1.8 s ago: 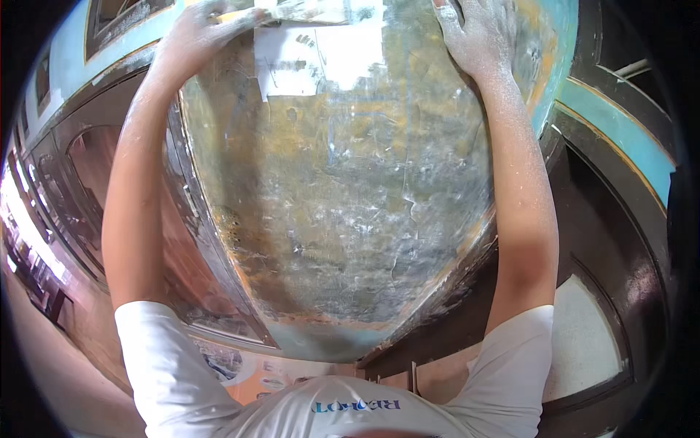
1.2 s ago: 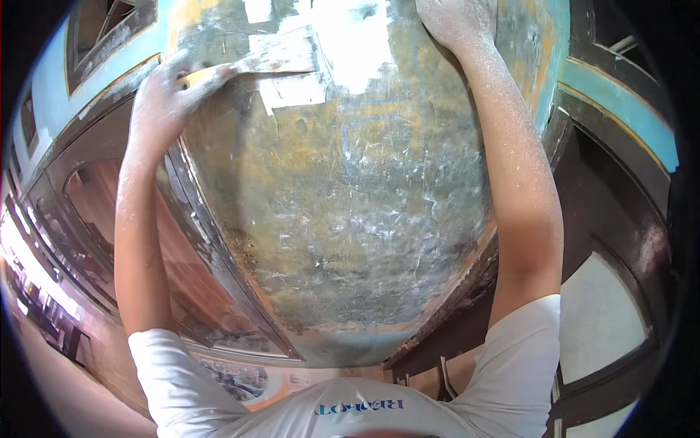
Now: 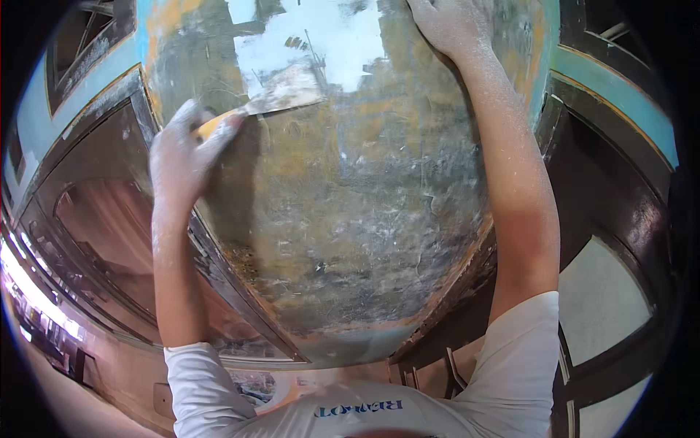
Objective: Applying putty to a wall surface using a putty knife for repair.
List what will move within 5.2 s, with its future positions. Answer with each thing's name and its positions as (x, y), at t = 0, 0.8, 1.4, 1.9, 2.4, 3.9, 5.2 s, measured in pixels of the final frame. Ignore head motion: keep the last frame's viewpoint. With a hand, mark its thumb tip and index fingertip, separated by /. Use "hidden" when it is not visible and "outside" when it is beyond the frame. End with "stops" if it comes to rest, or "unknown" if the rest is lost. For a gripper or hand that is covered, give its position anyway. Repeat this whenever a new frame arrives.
putty knife with yellow handle: (265, 101) (306, 257) (407, 219) (437, 142) (414, 136) (383, 129) (452, 58)
left hand: (238, 117)/(205, 133) (291, 272)/(294, 283) (361, 255)/(357, 251) (280, 100)/(273, 73) (290, 99)/(278, 61) (293, 97)/(282, 55) (295, 96)/(282, 53)
right hand: outside (413, 170)/(428, 132) (381, 240)/(379, 238) (430, 172)/(430, 126) (405, 158)/(408, 113) (372, 147)/(377, 103) (459, 65)/(483, 42)

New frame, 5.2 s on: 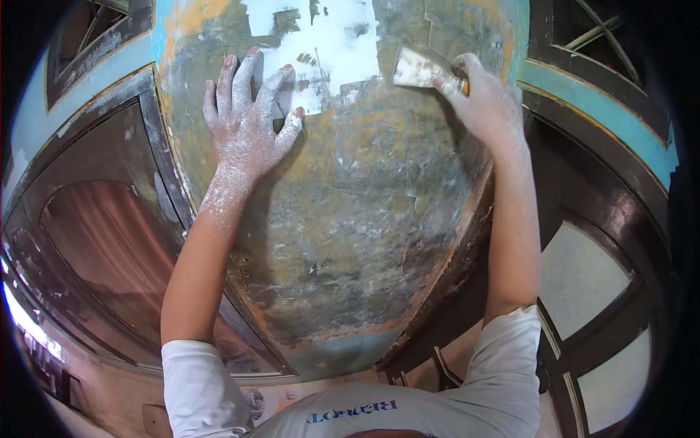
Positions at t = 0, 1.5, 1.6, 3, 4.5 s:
putty knife with yellow handle: (431, 74) outside outside hidden outside
left hand: (294, 106)/(284, 67) (264, 34)/outside (263, 35)/outside (267, 32)/outside (263, 41)/outside
right hand: (437, 80)/(458, 59) outside outside outside outside

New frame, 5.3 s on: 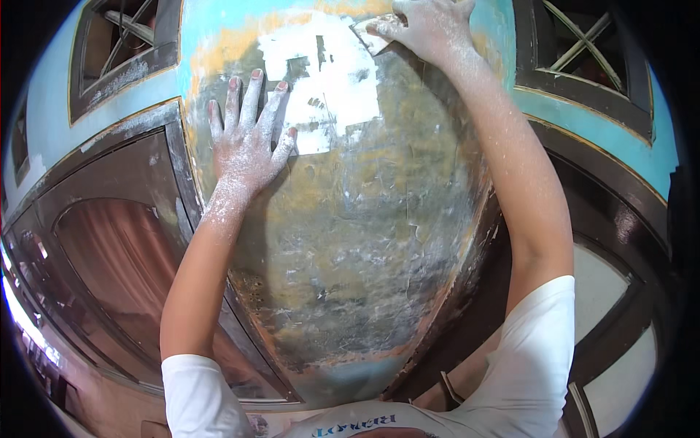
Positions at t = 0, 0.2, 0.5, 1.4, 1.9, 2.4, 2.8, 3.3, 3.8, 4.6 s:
putty knife with yellow handle: (385, 28) (386, 17) (371, 13) (340, 5) (343, 6) (358, 19) (375, 24) (386, 47) (393, 62) (377, 77)
right hand: (382, 18)/(408, 9) (379, 13)/(405, 3) (371, 2)/outside outside outside (356, 4)/outside (366, 17)/(390, 7) (375, 49)/(393, 34) (383, 65)/(399, 50) (362, 84)/(381, 65)

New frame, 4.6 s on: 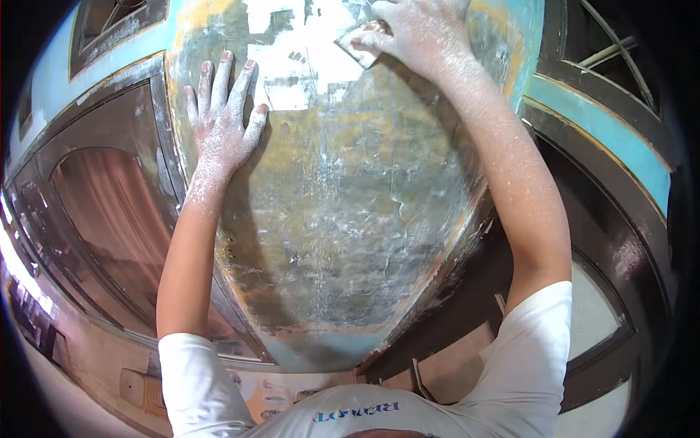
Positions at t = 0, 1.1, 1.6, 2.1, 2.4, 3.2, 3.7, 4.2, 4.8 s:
putty knife with yellow handle: (374, 37) (335, 194) (314, 171) (300, 140) (298, 129) (341, 72) (326, 26) (284, 4) (265, 53)
left hand: (259, 102)/(250, 61) (263, 204)/(256, 169) (269, 229)/(262, 201) (270, 231)/(263, 203) (271, 230)/(264, 202) (264, 60)/(267, 14) (264, 43)/outside (243, 52)/(218, 13) (276, 61)/(284, 64)
right hand: (355, 43)/(380, 25) (329, 213)/(335, 184) (314, 196)/(319, 157) (295, 176)/(303, 131) (296, 169)/(300, 127) (351, 110)/(352, 73) (338, 62)/(336, 38) (304, 33)/(297, 8) (283, 82)/(284, 54)

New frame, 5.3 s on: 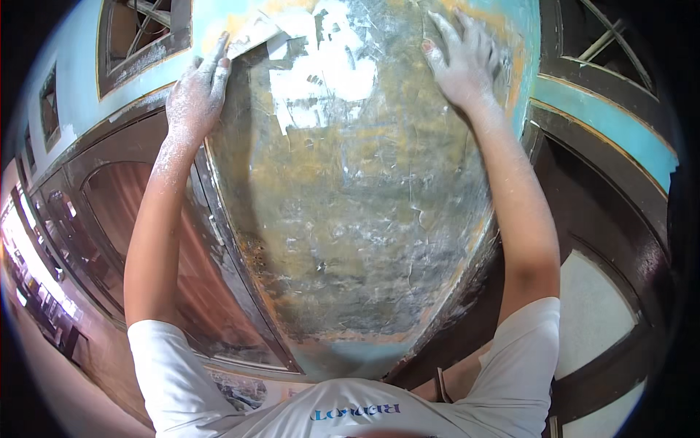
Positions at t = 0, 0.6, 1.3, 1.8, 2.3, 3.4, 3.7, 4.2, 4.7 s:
putty knife with yellow handle: (238, 42) (294, 15) (287, 124) (279, 113) (277, 112) (271, 50) (273, 82) (276, 75) (284, 65)
left hand: (223, 64)/(223, 37) (270, 46)/(289, 14) (277, 163)/(276, 118) (282, 154)/(269, 115) (278, 157)/(269, 116) (267, 85)/(258, 50) (271, 113)/(261, 81) (270, 105)/(262, 68) (280, 97)/(270, 61)
right hand: (422, 42)/(431, 14) (422, 57)/(431, 20) (421, 56)/(429, 21) unknown

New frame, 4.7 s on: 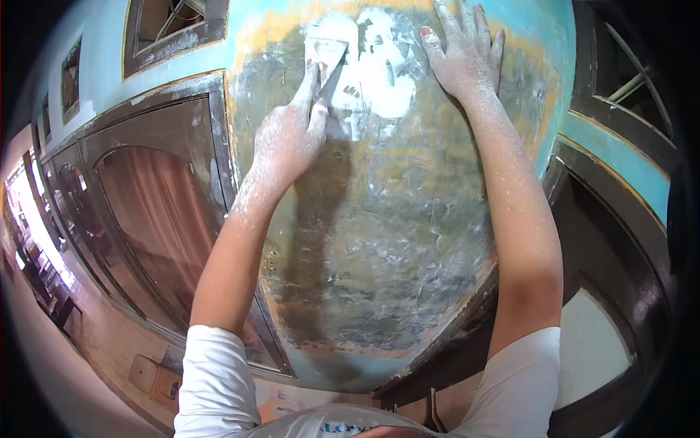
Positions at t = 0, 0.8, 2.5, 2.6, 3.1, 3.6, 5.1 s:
putty knife with yellow handle: (322, 70) (391, 34) (410, 19) (417, 26) (402, 45) (411, 67) (444, 50)
left hand: (314, 102)/(307, 64) (406, 40)/(399, 38) (303, 44)/(309, 1) unknown
right hand: (429, 35)/outside (412, 49)/(404, 39) (436, 9)/(440, 1) (436, 8)/outside (430, 20)/(431, 11) (439, 42)/(439, 32) (459, 51)/(463, 40)

